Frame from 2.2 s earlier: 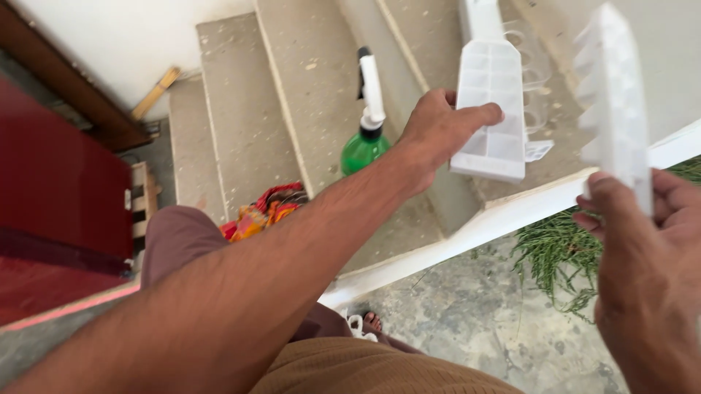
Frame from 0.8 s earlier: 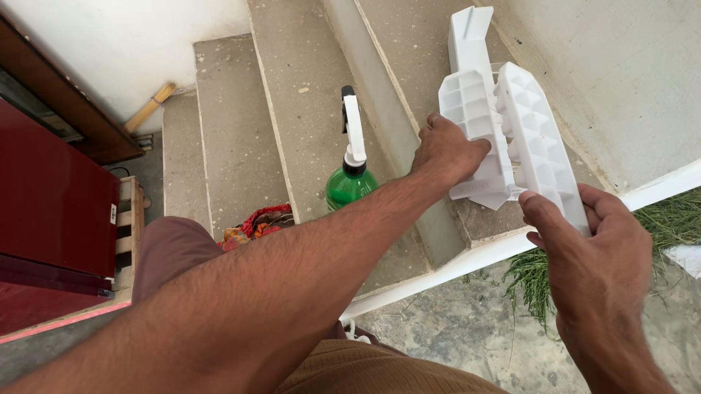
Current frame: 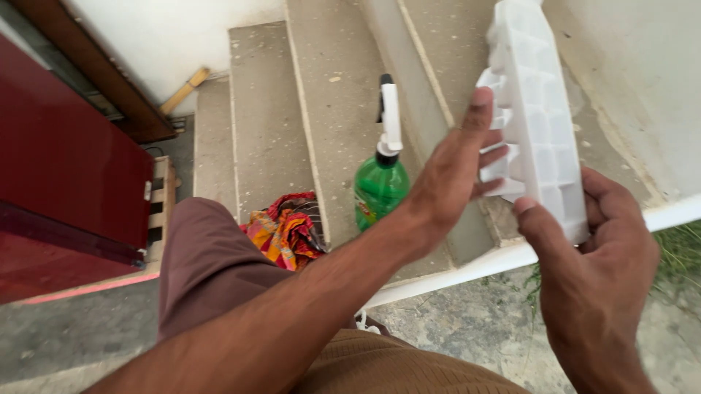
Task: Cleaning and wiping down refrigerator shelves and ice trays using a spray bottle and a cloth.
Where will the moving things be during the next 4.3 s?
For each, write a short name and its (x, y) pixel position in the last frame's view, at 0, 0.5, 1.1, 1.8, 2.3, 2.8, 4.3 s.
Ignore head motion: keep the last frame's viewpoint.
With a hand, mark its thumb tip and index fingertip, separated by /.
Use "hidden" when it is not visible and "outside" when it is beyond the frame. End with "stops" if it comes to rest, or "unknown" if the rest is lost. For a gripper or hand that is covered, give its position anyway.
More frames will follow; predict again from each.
white ice cube tray: (537, 120) (311, 142) (250, 199) (246, 186) (282, 202) (255, 201) (272, 233)
green spray bottle: (382, 184) (382, 184) (373, 197) (369, 305) (368, 302) (377, 296) (370, 186)
left hand: (477, 106)/(470, 113) (262, 127)/(335, 117) (253, 179)/(260, 193) (267, 176)/(251, 188) (303, 210)/(262, 209) (251, 197)/(260, 195) (248, 210)/(284, 212)
right hand: (521, 206)/(566, 178) (377, 200)/(408, 177) (365, 155)/(359, 140) (328, 278)/(333, 269) (328, 267)/(338, 262) (341, 263)/(342, 248) (390, 139)/(396, 110)

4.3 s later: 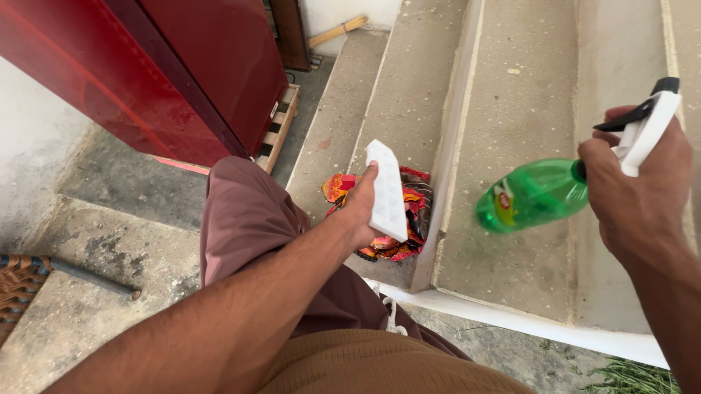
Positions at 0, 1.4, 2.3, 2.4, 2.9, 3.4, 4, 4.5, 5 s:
white ice cube tray: (386, 192) (330, 171) (369, 134) (387, 134) (390, 89) (409, 94) (415, 93) (423, 119) (407, 112)
green spray bottle: (548, 188) hidden (536, 170) stops
orange and red patterned cloth: (394, 219) (394, 219) (441, 135) (450, 130) (410, 192) (422, 194) (422, 225) (427, 234) (419, 230)
left hand: (376, 161)/(403, 177) (310, 148)/(344, 162) (338, 108)/(388, 124) (359, 100)/(409, 121) (372, 101)/(416, 110) (397, 93)/(440, 113) (385, 72)/(427, 90) (402, 92)/(441, 122) (384, 104)/(432, 134)
right hand: (593, 147)/(617, 118) (419, 206)/(423, 203) (453, 89)/(443, 92) (442, 66)/(434, 60) (418, 168)/(400, 142) (419, 162)/(422, 138) (424, 191)/(415, 161) (409, 211)/(412, 177) (400, 211)/(410, 170)

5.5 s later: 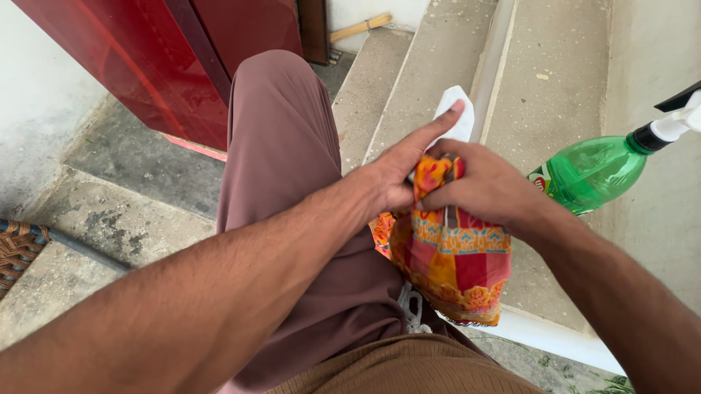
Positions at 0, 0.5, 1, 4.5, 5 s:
white ice cube tray: (453, 120) (447, 127) (419, 129) (426, 119) (422, 119)
orange and red patterned cloth: (451, 243) (446, 246) (437, 232) (442, 223) (443, 223)
left hand: (453, 110)/(478, 160) (455, 169)/(448, 151) (430, 160)/(422, 150) (438, 149)/(440, 151) (433, 149)/(437, 152)
right hand: (421, 204)/(423, 171) (431, 202)/(450, 169) (550, 165)/(547, 142) (584, 236)/(594, 167) (537, 172)/(557, 61)

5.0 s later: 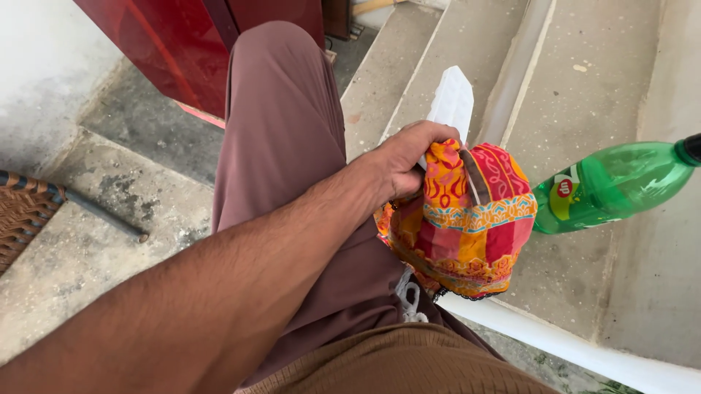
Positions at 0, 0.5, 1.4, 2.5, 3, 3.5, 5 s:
white ice cube tray: (450, 105) (458, 88) (474, 48) (462, 77) (464, 115) (465, 64) (421, 29)
orange and red patterned cloth: (462, 219) (458, 202) (462, 184) (473, 224) (493, 191) (479, 184) (521, 142)
left hand: (460, 139)/(463, 142) (467, 117)/(483, 125) (457, 71)/(481, 105) (447, 68)/(467, 99) (469, 81)/(490, 111) (484, 109)/(480, 99) (451, 83)/(417, 56)
right hand: (580, 176)/(620, 49) (449, 219)/(485, 116) (474, 115)/(493, 71) (468, 169)/(466, 124) (506, 128)/(521, 76) (482, 141)/(503, 86) (656, 61)/(582, 44)

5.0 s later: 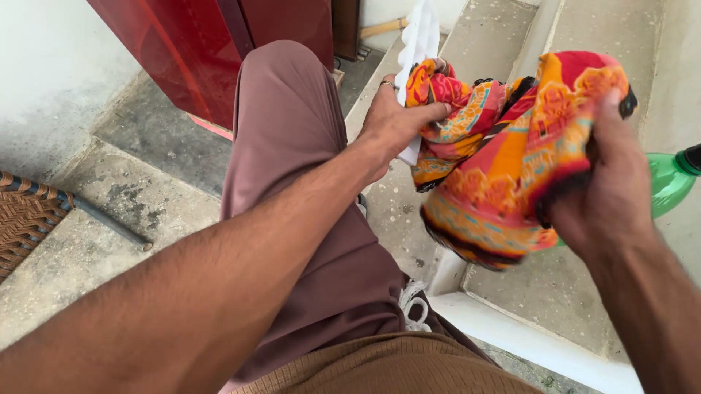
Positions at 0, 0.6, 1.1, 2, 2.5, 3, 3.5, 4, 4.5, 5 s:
white ice cube tray: (418, 57) (407, 59) (432, 112) (429, 68) (426, 79) (442, 89) (428, 87) (437, 93) (439, 90) (444, 93)
orange and red patterned cloth: (509, 159) (508, 190) (486, 190) (425, 206) (430, 212) (440, 217) (439, 212) (444, 224) (459, 222) (467, 223)
left hand: (445, 105)/(416, 81) (403, 46)/(394, 71) (431, 85)/(424, 134) (405, 54)/(441, 93) (422, 59)/(457, 92) (430, 71)/(469, 107) (407, 68)/(446, 85) (419, 76)/(452, 92) (416, 73)/(451, 91) (421, 68)/(454, 96)
right hand: (621, 87)/(559, 73) (518, 119)/(529, 98) (467, 138)/(476, 118) (419, 157)/(422, 128) (412, 159)/(435, 140) (420, 159)/(432, 141) (434, 154)/(448, 143) (419, 181)/(433, 150) (426, 173)/(442, 154) (455, 165)/(463, 145)

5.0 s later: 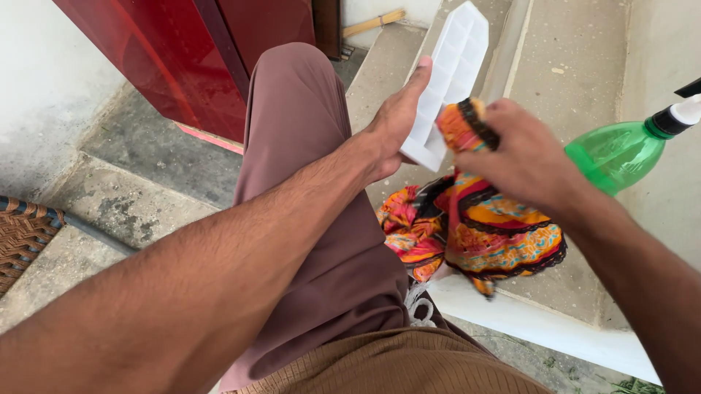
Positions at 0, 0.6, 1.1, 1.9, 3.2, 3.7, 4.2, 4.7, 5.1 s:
white ice cube tray: (447, 85) (432, 98) (436, 100) (409, 141) (410, 107) (414, 98) (433, 137) (437, 91) (449, 105)
orange and red patterned cloth: (476, 213) (458, 215) (466, 206) (440, 207) (434, 191) (446, 168) (464, 202) (449, 196) (459, 211)
left hand: (424, 61)/(455, 87) (414, 75)/(444, 101) (417, 71)/(455, 95) (417, 107)/(424, 142) (412, 84)/(409, 108) (404, 65)/(424, 102) (439, 103)/(437, 144) (417, 70)/(440, 104) (426, 83)/(457, 111)
right hand: (462, 156)/(468, 135) (421, 179)/(448, 144) (445, 156)/(457, 133) (446, 178)/(439, 162) (428, 138)/(412, 134) (448, 112)/(438, 104) (476, 148)/(468, 138) (460, 144)/(446, 131) (446, 168)/(448, 157)

